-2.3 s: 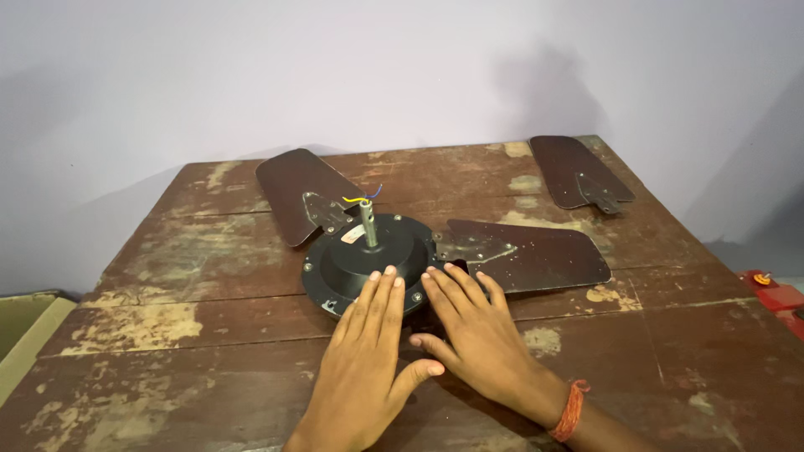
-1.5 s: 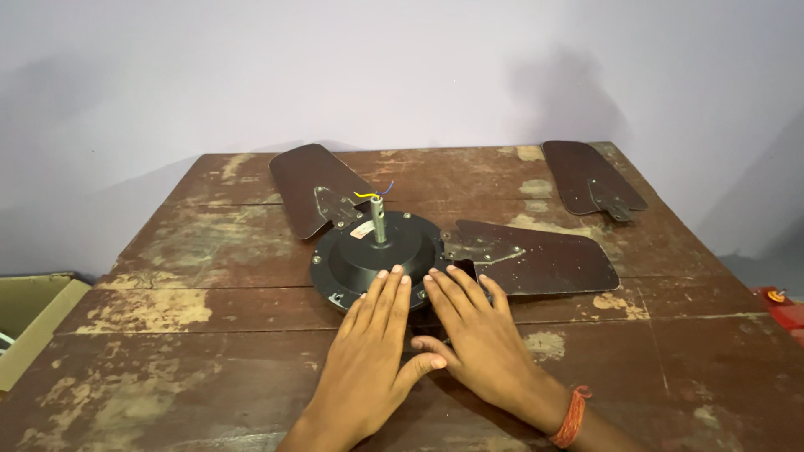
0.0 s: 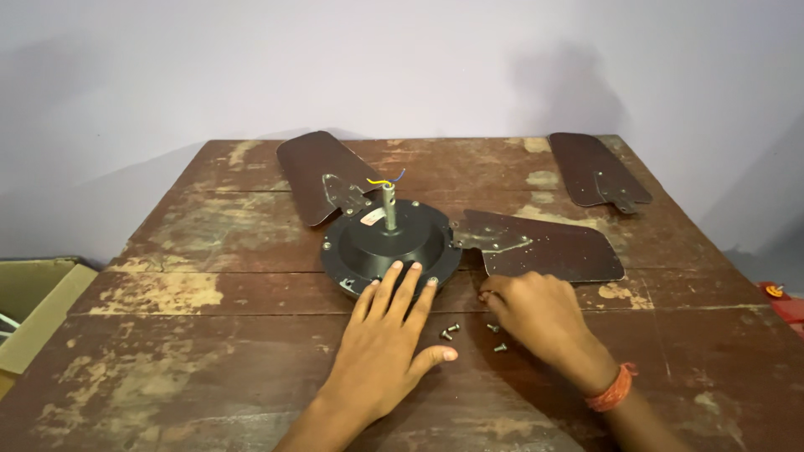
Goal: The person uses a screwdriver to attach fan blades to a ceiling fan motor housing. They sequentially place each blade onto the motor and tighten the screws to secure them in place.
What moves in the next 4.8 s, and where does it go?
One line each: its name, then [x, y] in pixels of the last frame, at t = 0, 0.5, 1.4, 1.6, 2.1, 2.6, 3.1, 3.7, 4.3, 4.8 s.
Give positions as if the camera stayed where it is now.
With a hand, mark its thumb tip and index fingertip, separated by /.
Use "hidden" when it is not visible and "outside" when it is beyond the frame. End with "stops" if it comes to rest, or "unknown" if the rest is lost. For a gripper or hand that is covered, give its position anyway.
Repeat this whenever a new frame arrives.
clear screwdriver with red cap: hidden hidden [501, 244] [485, 232] [469, 191] [452, 213] [459, 229] [457, 225] [460, 223] [463, 218]
left hand: [454, 351]/[427, 282] [456, 354]/[437, 285] [454, 344]/[427, 283] [451, 340]/[427, 284] [431, 316]/[444, 280] [417, 315]/[432, 270] [421, 316]/[435, 269] [420, 314]/[433, 268] [422, 313]/[434, 267] [439, 308]/[438, 258]
right hand: [489, 299]/[484, 291] [497, 302]/[481, 285] [531, 234]/[528, 221] [521, 214]/[515, 203] [481, 156]/[473, 140] [458, 194]/[448, 171] [464, 209]/[458, 188] [466, 202]/[460, 179] [468, 202]/[465, 164] [467, 200]/[461, 165]

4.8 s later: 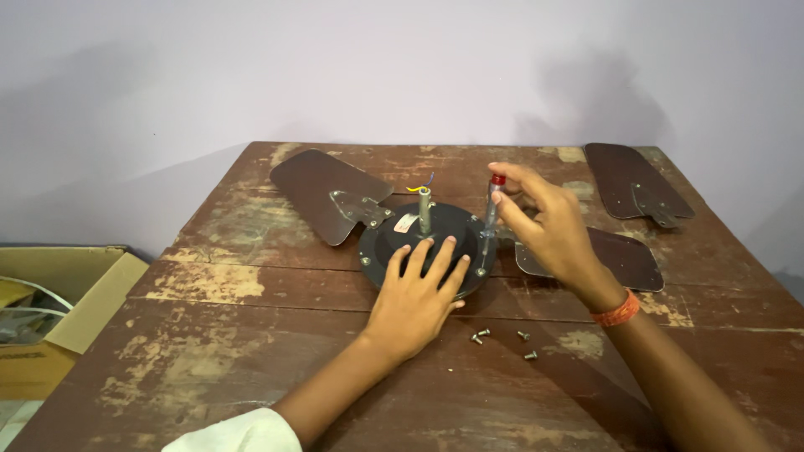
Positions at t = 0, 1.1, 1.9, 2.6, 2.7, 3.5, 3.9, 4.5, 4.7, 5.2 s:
clear screwdriver with red cap: [491, 218] [500, 210] [482, 225] [483, 226] [483, 226] [486, 230] [479, 233] [483, 228] [493, 237] [487, 244]
left hand: [463, 305]/[465, 257] [446, 306]/[459, 273] [447, 308]/[455, 275] [451, 307]/[458, 273] [451, 308]/[458, 274] [467, 321]/[449, 282] [460, 314]/[452, 280] [463, 309]/[452, 278] [455, 308]/[454, 248] [442, 302]/[442, 235]
right hand: [496, 201]/[491, 167] [512, 191]/[509, 162] [492, 203]/[488, 174] [490, 206]/[487, 176] [491, 206]/[488, 177] [498, 204]/[484, 187] [483, 215]/[471, 194] [486, 201]/[471, 185] [491, 201]/[507, 191] [452, 226]/[476, 248]

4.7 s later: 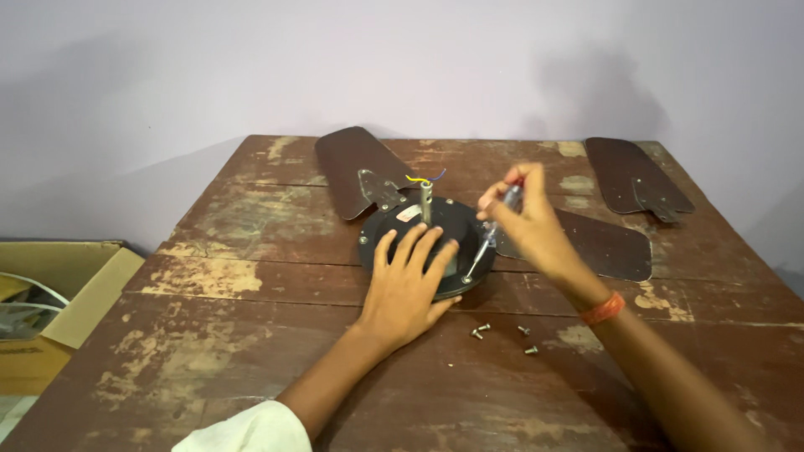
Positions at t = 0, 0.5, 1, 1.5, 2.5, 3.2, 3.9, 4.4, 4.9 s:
clear screwdriver with red cap: [491, 231] [485, 238] [477, 246] [480, 246] [473, 224] [480, 229] [475, 238] [469, 240] [469, 236]
left hand: [454, 303]/[452, 243] [440, 297]/[439, 230] [442, 301]/[441, 235] [444, 301]/[441, 236] [444, 300]/[441, 235] [441, 300]/[443, 236] stops
right hand: [488, 194]/[504, 184] [449, 221]/[474, 242] [490, 172]/[501, 196] [490, 171]/[501, 194] [473, 187]/[458, 173] [465, 214]/[489, 191] [461, 228]/[481, 200] [458, 234]/[469, 204] [462, 235]/[466, 201]

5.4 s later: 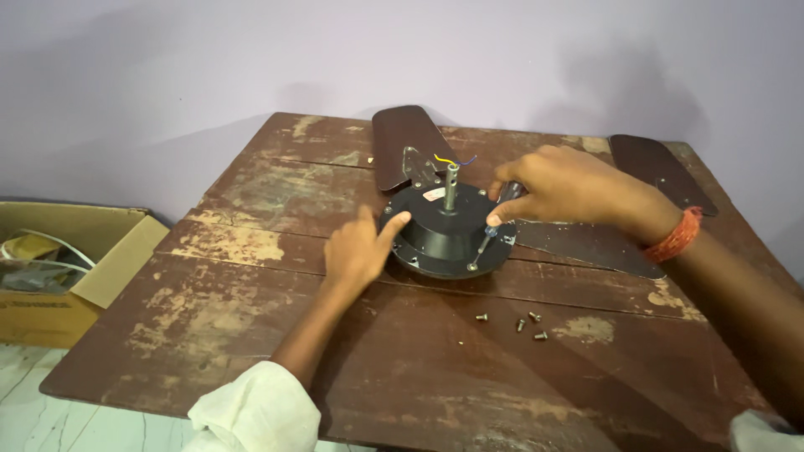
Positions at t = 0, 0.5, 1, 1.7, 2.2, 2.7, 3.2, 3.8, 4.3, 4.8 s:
black fan motor housing with one attached blade: [447, 229] [452, 226] [452, 226] [456, 224] [452, 228] [462, 221] stops
clear screwdriver with red cap: [495, 222] [506, 232] [511, 242] [519, 263] [524, 263] [521, 277] [518, 287] [516, 292] [511, 294] [510, 296]
left hand: [405, 218]/[368, 224] [401, 216]/[386, 206] [403, 216]/[387, 199] [408, 215]/[391, 188] [407, 204]/[395, 206] [420, 213]/[401, 198] [420, 212]/[403, 196] [421, 211]/[400, 193] [427, 212]/[404, 191] [426, 212]/[409, 190]
right hand: [490, 226]/[497, 203] [509, 232]/[522, 219] [517, 247]/[511, 232] [522, 274]/[507, 258] [531, 276]/[516, 254] [522, 294]/[514, 272] [519, 297]/[512, 279] [529, 308]/[510, 283] [550, 321]/[515, 291] [550, 325]/[523, 302]

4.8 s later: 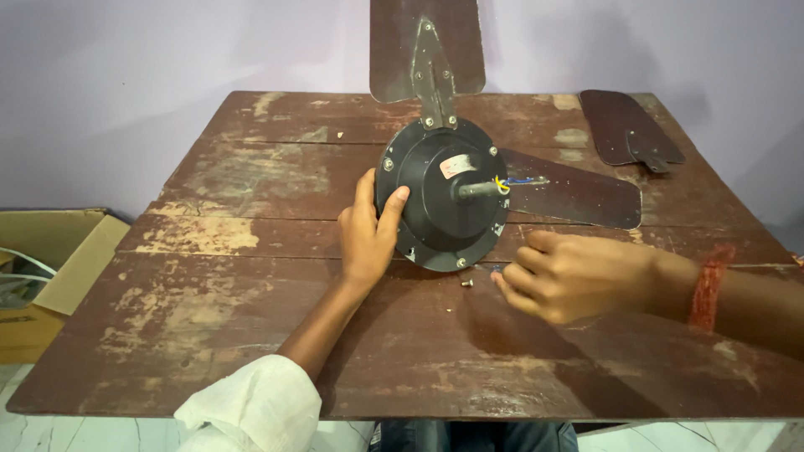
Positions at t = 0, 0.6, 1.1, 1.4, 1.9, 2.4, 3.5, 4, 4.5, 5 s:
clear screwdriver with red cap: [494, 267] [494, 269] [498, 260] [502, 257] [500, 258] [496, 252] [484, 177] stops
left hand: [403, 190]/[383, 169] [400, 194]/[381, 174] [395, 191]/[377, 173] [396, 191]/[375, 175] [394, 190]/[377, 175] [391, 191]/[372, 177] [379, 188]/[363, 202] [386, 189]/[363, 175] [444, 217]/[446, 202] [444, 216]/[446, 204]
right hand: [535, 291]/[507, 271] [509, 286]/[506, 261] [502, 271]/[509, 248] [522, 263]/[514, 248] [504, 270]/[502, 241] [487, 258]/[476, 221] [472, 162]/[489, 126] [475, 145]/[489, 133] [480, 142]/[485, 126] [478, 147]/[484, 129]

